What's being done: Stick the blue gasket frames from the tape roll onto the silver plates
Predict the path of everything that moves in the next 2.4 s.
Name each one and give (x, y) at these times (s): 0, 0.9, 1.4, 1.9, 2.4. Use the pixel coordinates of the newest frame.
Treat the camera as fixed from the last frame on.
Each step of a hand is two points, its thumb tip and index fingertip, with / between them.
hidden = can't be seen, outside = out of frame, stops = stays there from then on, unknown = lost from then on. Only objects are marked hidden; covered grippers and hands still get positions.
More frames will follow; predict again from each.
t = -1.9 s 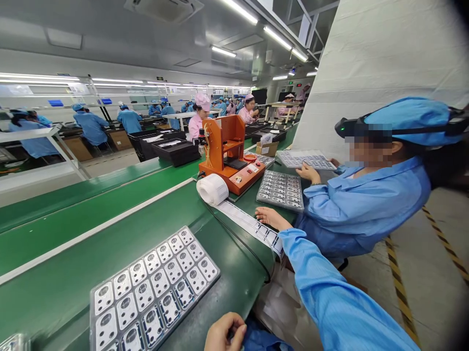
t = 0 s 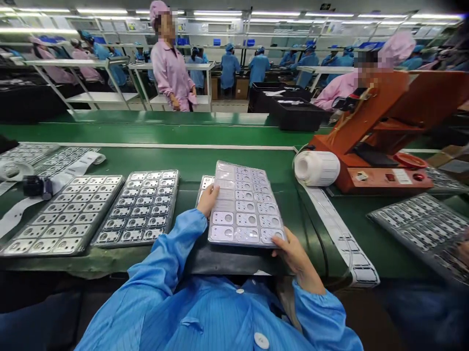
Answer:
clear tray partly filled with silver plates: (245, 204) (231, 206) stops
small silver plate: (247, 220) (233, 224) (232, 212) (231, 211) (233, 222)
left hand: (223, 184)/(225, 188) (212, 230)/(215, 227) (209, 230)/(213, 231) (209, 230)/(213, 231) (205, 231)/(209, 232)
right hand: (272, 238)/(271, 228) (237, 231)/(240, 229) (236, 213)/(242, 218) (234, 210)/(241, 217) (240, 229)/(239, 225)

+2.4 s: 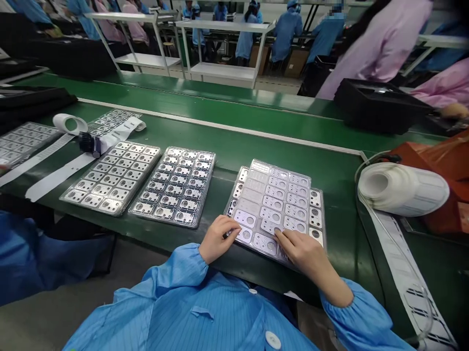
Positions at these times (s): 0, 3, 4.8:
clear tray partly filled with silver plates: (272, 210) (266, 215) (242, 200)
small silver plate: (270, 227) (260, 227) (236, 214)
left hand: (240, 230)/(242, 231) (229, 224)/(242, 222) (179, 212)/(202, 214)

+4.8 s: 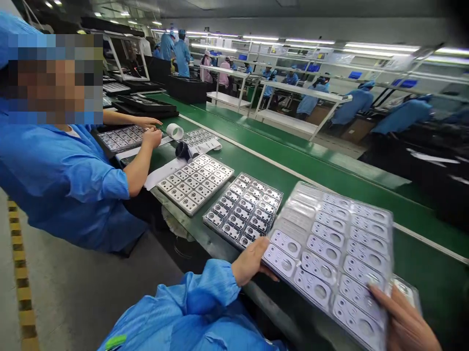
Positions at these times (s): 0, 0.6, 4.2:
clear tray partly filled with silver plates: (331, 255) (271, 174) hidden
small silver plate: (320, 268) (267, 181) hidden
left hand: (270, 238)/(278, 249) (234, 171)/(242, 176) outside
right hand: (361, 280)/(365, 260) (292, 185)/(291, 178) outside

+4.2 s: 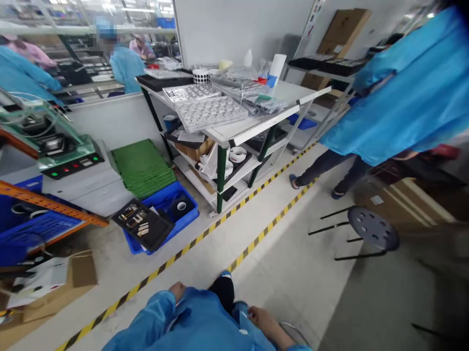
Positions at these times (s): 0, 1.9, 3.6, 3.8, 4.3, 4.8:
white sticker strip: hidden (219, 188) (247, 194) (252, 191) (268, 181) (263, 187)
left hand: (203, 277)/(199, 275) (250, 200)/(249, 201) (244, 193)/(245, 192) (253, 187)/(254, 185) (269, 177)/(270, 177) (250, 182)/(247, 182)
right hand: (252, 318)/(249, 314) (217, 191)/(216, 188) (246, 191)/(244, 187) (257, 193)/(253, 187) (269, 185)/(267, 179) (270, 186)/(263, 185)

